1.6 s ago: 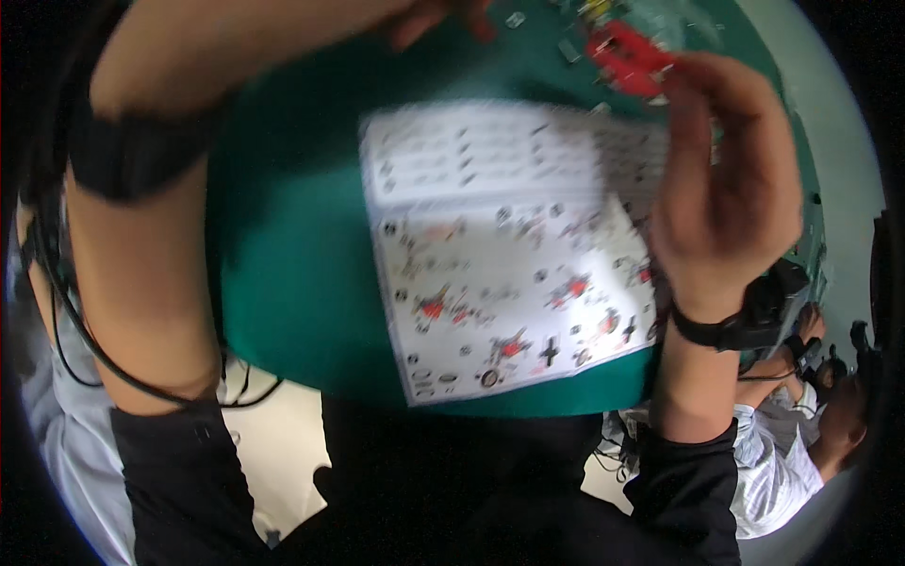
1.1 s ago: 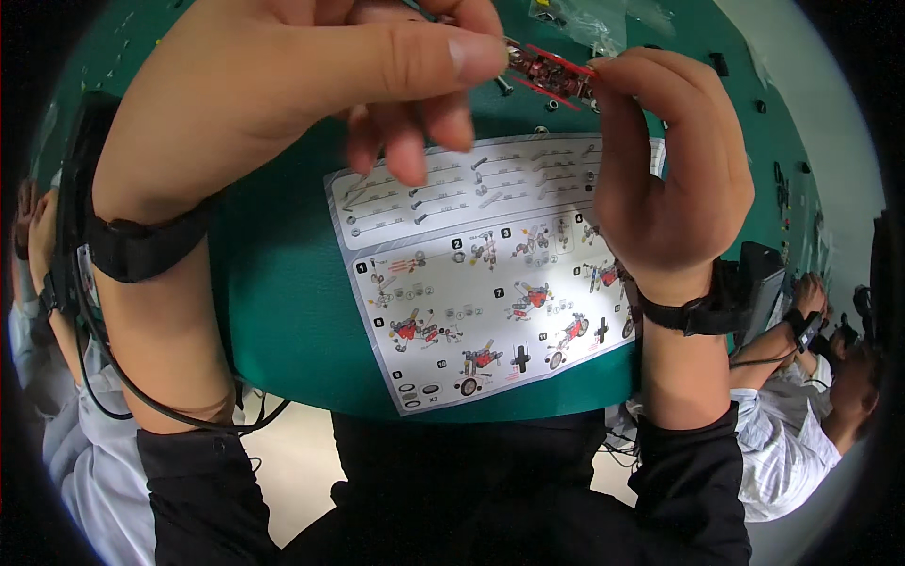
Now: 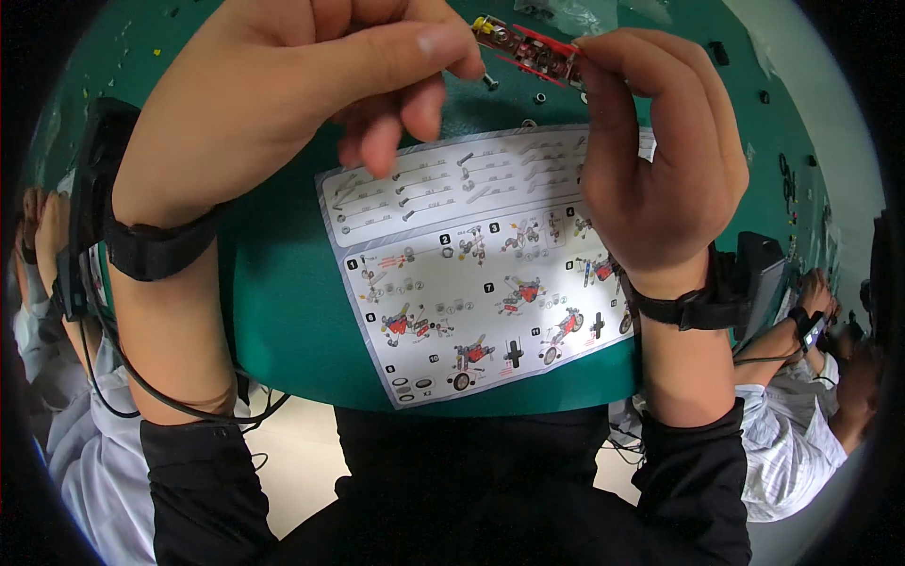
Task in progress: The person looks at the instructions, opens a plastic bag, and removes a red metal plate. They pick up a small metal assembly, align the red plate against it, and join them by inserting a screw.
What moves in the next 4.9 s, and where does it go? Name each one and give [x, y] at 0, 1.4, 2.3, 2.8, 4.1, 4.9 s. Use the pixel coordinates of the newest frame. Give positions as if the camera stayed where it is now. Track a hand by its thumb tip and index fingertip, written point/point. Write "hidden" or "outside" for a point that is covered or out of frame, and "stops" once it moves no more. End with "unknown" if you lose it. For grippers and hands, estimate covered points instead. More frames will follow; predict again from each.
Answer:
red and silver metal toy assembly: [534, 54] [508, 88] [500, 76] [500, 106] [512, 110] [514, 127]
left hand: [456, 46]/[447, 81] [519, 95]/[481, 115] [516, 101]/[485, 108] [511, 152]/[482, 143] [506, 171]/[489, 144] [515, 182]/[472, 157]
right hand: [602, 60]/[594, 38] [549, 142]/[561, 121] [554, 176]/[603, 139] [548, 150]/[527, 151] [550, 156]/[533, 146] [545, 169]/[534, 162]

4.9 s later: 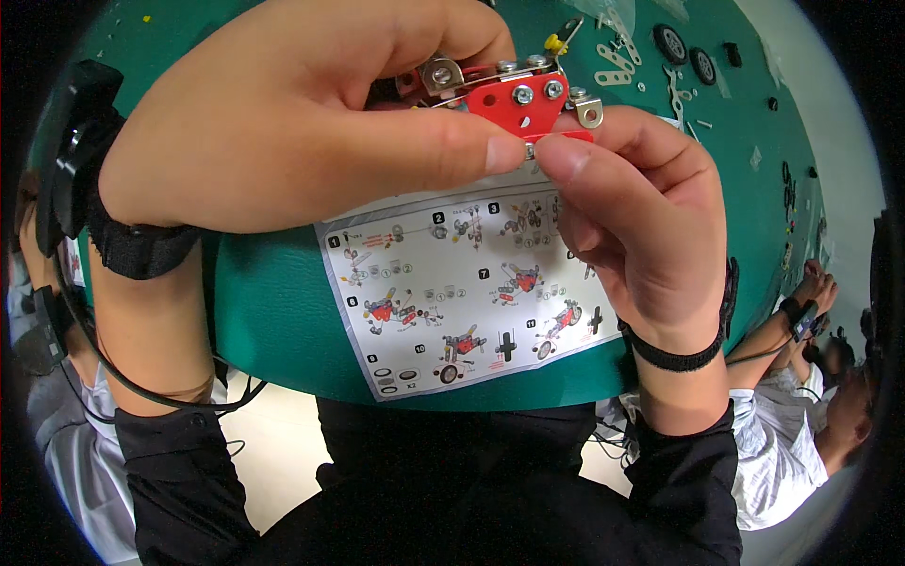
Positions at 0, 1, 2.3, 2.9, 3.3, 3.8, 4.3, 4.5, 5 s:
red and silver metal toy assembly: [516, 99] [545, 83] [543, 78] [573, 60] [606, 42] [601, 39] [606, 40] [614, 36] [624, 35]
small silver metal bracket: hidden hidden hidden hidden hidden hidden [412, 75] [420, 82] [450, 72]
left hand: [513, 165]/[463, 131] [485, 138]/[464, 113] [476, 108]/[460, 88] [511, 34]/[486, 38] [438, 6]/[449, 17] [488, 2]/[456, 41] [434, 38]/[447, 32] [450, 43]/[456, 29] outside
right hand: [550, 151]/[536, 142] [555, 136]/[544, 112] [558, 128]/[544, 113] [603, 106]/[576, 107] [640, 93]/[603, 88] [632, 90]/[599, 95] [636, 91]/[604, 98] [647, 92]/[615, 101] [656, 89]/[620, 87]

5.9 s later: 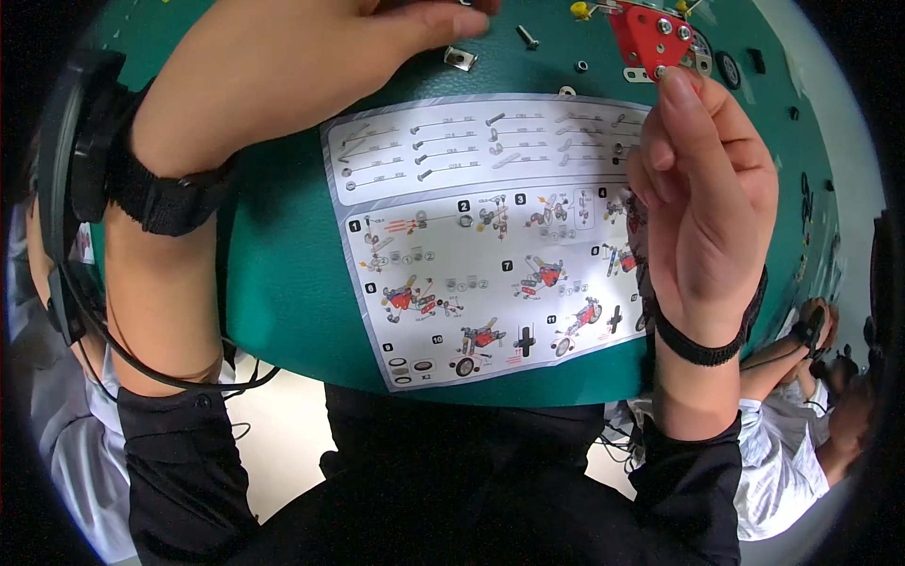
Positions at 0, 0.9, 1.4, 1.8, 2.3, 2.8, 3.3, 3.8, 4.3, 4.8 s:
red and silver metal toy assembly: [653, 33] [654, 38] [654, 42] [655, 44] [664, 38] [666, 38] [669, 38] [658, 30] [672, 35] [678, 37]
small silver metal bracket: [460, 58] [469, 23] [475, 4] [458, 17] hidden hidden hidden hidden hidden hidden
left hand: [511, 46]/[497, 6] [466, 2]/outside [474, 11]/outside [478, 59]/[490, 36] [499, 67]/[502, 35] [542, 30]/[510, 18] outside/[425, 38] outside/[421, 24] [570, 5]/[544, 5] [551, 37]/[538, 35]

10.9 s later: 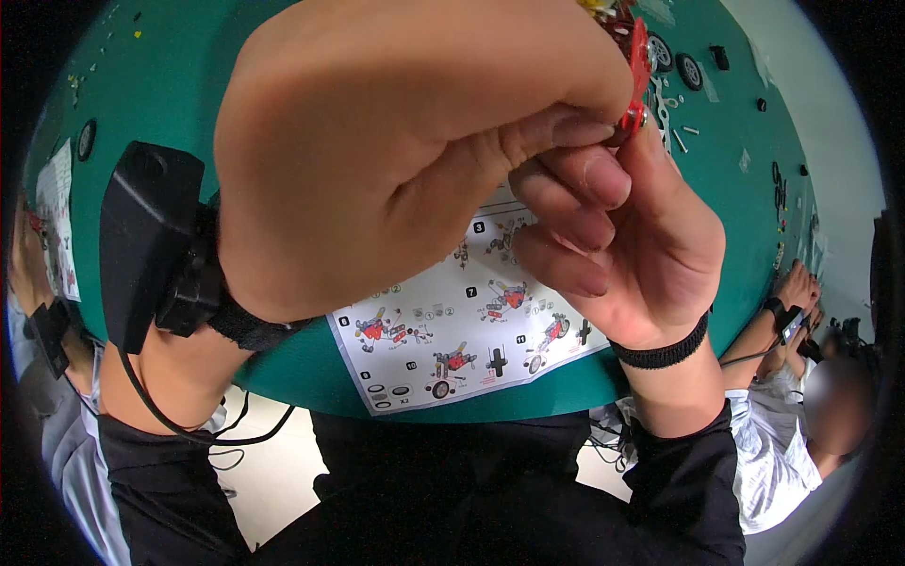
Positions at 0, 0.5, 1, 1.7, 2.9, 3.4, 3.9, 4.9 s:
red and silver metal toy assembly: [631, 59] [623, 46] [621, 47] [612, 50] [611, 59] [625, 100] [621, 103] [609, 94]
right hand: [653, 110]/[576, 82] [649, 105]/[575, 86] [646, 102]/[601, 99] [619, 121]/[588, 100] [671, 145]/[669, 47] [637, 156]/[653, 76] [645, 161]/[663, 87] [635, 155]/[655, 79]

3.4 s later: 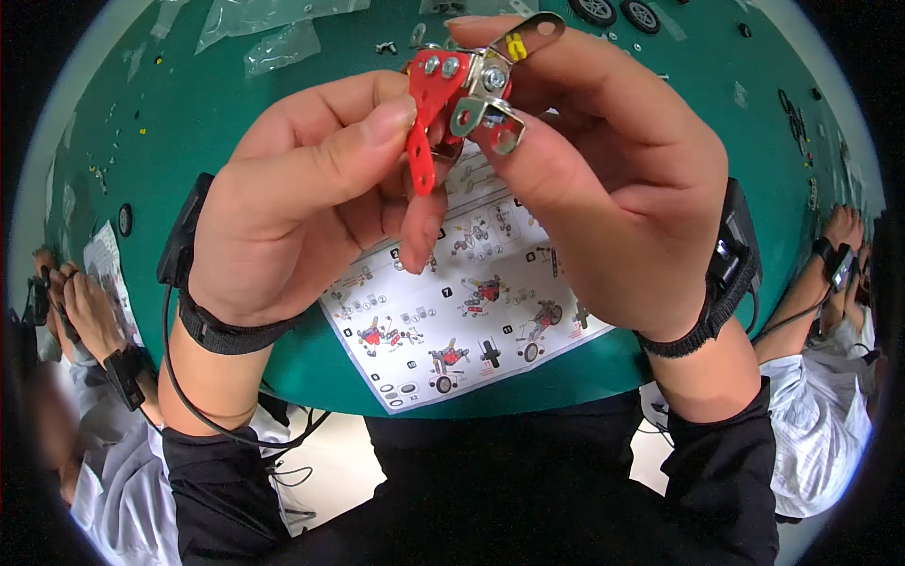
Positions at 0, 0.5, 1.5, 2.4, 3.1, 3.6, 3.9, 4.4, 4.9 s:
red and silver metal toy assembly: [461, 88] [463, 91] [457, 87] [461, 85] [481, 80] [496, 54] [480, 69] [487, 69] [475, 74]
small silver metal bracket: hidden [453, 149] hidden hidden hidden [452, 87] hidden hidden hidden
left hand: [380, 105]/[460, 111] [396, 99]/[454, 123] [387, 92]/[445, 113] [391, 76]/[458, 92] [405, 77]/[446, 85] [444, 120]/[431, 71] [415, 106]/[418, 70] [407, 95]/[420, 64] [404, 107]/[418, 62]
right hand: [487, 135]/[477, 50] [512, 134]/[504, 52] [510, 131]/[501, 46] [517, 126]/[511, 38] [531, 112]/[533, 24] [536, 92]/[544, 25] [511, 111]/[514, 30] [492, 104]/[507, 19] [493, 121]/[501, 36]

